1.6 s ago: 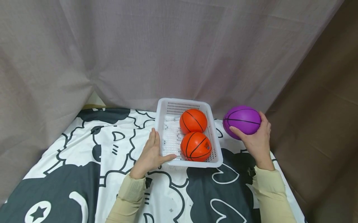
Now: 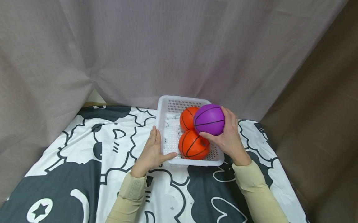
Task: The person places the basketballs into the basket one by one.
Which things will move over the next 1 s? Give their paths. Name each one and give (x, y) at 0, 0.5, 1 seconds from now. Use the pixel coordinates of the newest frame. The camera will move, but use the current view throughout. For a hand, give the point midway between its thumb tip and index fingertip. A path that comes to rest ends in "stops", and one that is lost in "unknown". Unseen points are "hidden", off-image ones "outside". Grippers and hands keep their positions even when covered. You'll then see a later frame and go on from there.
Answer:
purple basketball: (209, 121) (196, 117) (201, 127)
right hand: (217, 120) (218, 122) (232, 126)

